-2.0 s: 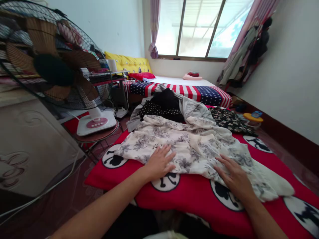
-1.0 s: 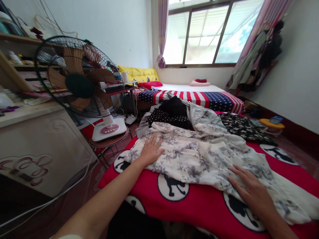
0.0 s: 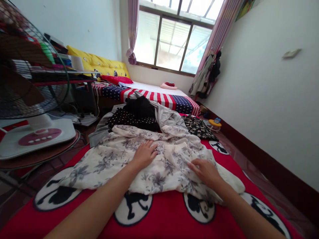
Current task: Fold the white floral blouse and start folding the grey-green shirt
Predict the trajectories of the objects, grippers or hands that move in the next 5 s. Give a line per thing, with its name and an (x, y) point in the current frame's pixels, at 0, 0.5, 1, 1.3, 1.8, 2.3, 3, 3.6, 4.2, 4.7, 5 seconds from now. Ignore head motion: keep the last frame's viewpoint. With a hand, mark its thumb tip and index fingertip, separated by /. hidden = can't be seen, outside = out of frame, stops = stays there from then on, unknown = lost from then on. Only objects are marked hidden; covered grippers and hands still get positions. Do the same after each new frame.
white floral blouse: (159, 161) (150, 163) (154, 162) (154, 160) (157, 159) (152, 156) (151, 164) (156, 166) (148, 165) stops
left hand: (157, 152)/(158, 145) (156, 152)/(158, 145) (156, 152)/(157, 145) (141, 138)/(146, 131) (127, 125)/(130, 124) (116, 115)/(120, 113) (98, 135)/(105, 132) (145, 158)/(151, 152) (174, 165)/(174, 151) stops
right hand: (188, 163)/(190, 168) (179, 129)/(178, 125) (185, 119)/(185, 121) (192, 116)/(193, 116) (197, 115)/(198, 115) (209, 119)/(210, 119) (217, 163)/(215, 160) (182, 172)/(178, 165) (202, 149)/(200, 150) (207, 149)/(205, 147) (214, 154)/(212, 151)

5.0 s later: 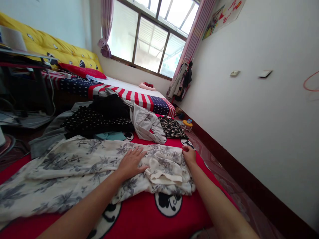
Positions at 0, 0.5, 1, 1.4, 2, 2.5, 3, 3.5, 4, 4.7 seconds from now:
white floral blouse: (117, 169) (117, 169) (126, 170) (133, 167) (137, 167) (135, 169) (135, 167) (135, 167) (135, 167) (129, 169)
left hand: (147, 167)/(147, 151) (147, 167)/(147, 152) (149, 167)/(146, 151) (128, 158)/(127, 148) (87, 152)/(91, 151) (54, 149)/(54, 149) (42, 135)/(40, 141) (56, 141)/(54, 139) (49, 134)/(45, 135) (31, 178)/(52, 171)
right hand: (183, 151)/(182, 148) (180, 153)/(179, 152) (151, 160)/(150, 151) (154, 163)/(149, 152) (149, 162)/(150, 152) (148, 161)/(149, 152) (148, 161)/(149, 152) (148, 161)/(149, 152) (148, 161)/(149, 152) (130, 169)/(126, 167)

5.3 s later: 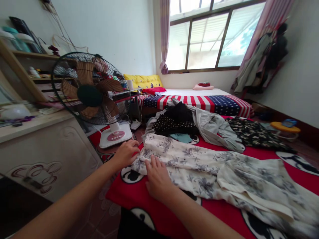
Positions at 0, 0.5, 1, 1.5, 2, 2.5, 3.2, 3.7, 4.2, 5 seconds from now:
white floral blouse: (209, 171) (196, 168) (221, 169) (255, 185) (255, 186) (247, 184) (249, 185) (251, 185) (251, 185) (248, 184)
right hand: (146, 180)/(147, 161) (141, 163)/(141, 161) (183, 137)/(183, 137) (315, 205)/(317, 201) outside/(312, 173) (275, 158)/(279, 165) (285, 165)/(275, 163) (293, 184)/(291, 183) (313, 197)/(317, 198) (292, 196)/(283, 176)

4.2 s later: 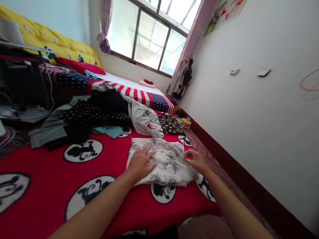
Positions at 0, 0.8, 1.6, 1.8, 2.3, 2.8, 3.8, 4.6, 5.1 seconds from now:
right hand: (184, 158)/(185, 158) (178, 161)/(177, 150) (181, 154)/(176, 153) (183, 156)/(179, 156) (182, 143)/(181, 144) (166, 154)/(165, 150) (164, 158)/(166, 153) unknown

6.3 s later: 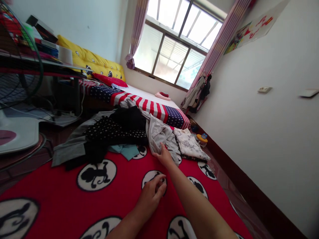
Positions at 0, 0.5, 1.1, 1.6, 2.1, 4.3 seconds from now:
grey-green shirt: (161, 138) (151, 156) (160, 177) (157, 189) (128, 186) (180, 187)
left hand: (166, 184)/(167, 178) (147, 173)/(138, 157) outside (139, 175)/(133, 164) (48, 174)/(36, 181) (126, 165)/(132, 155)
right hand: (154, 153)/(158, 145) outside (160, 198)/(164, 183) (155, 213)/(152, 211) (183, 192)/(185, 184) (205, 130)/(200, 128)

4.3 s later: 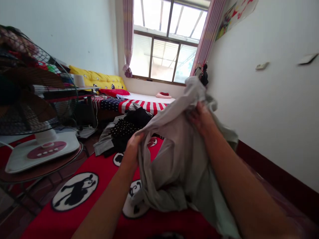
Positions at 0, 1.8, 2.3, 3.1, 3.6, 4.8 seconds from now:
grey-green shirt: (182, 153) (152, 164) (155, 181) (160, 183) (157, 184) (158, 155)
left hand: (144, 138)/(146, 136) (143, 175)/(148, 150) (132, 197)/(154, 201) (131, 166)/(132, 155) (130, 162)/(131, 154) (131, 122)/(129, 118)
right hand: (193, 112)/(191, 112) (146, 190)/(143, 183) (171, 161)/(179, 148) (225, 171)/(222, 166) (175, 164)/(175, 157) (195, 130)/(199, 123)

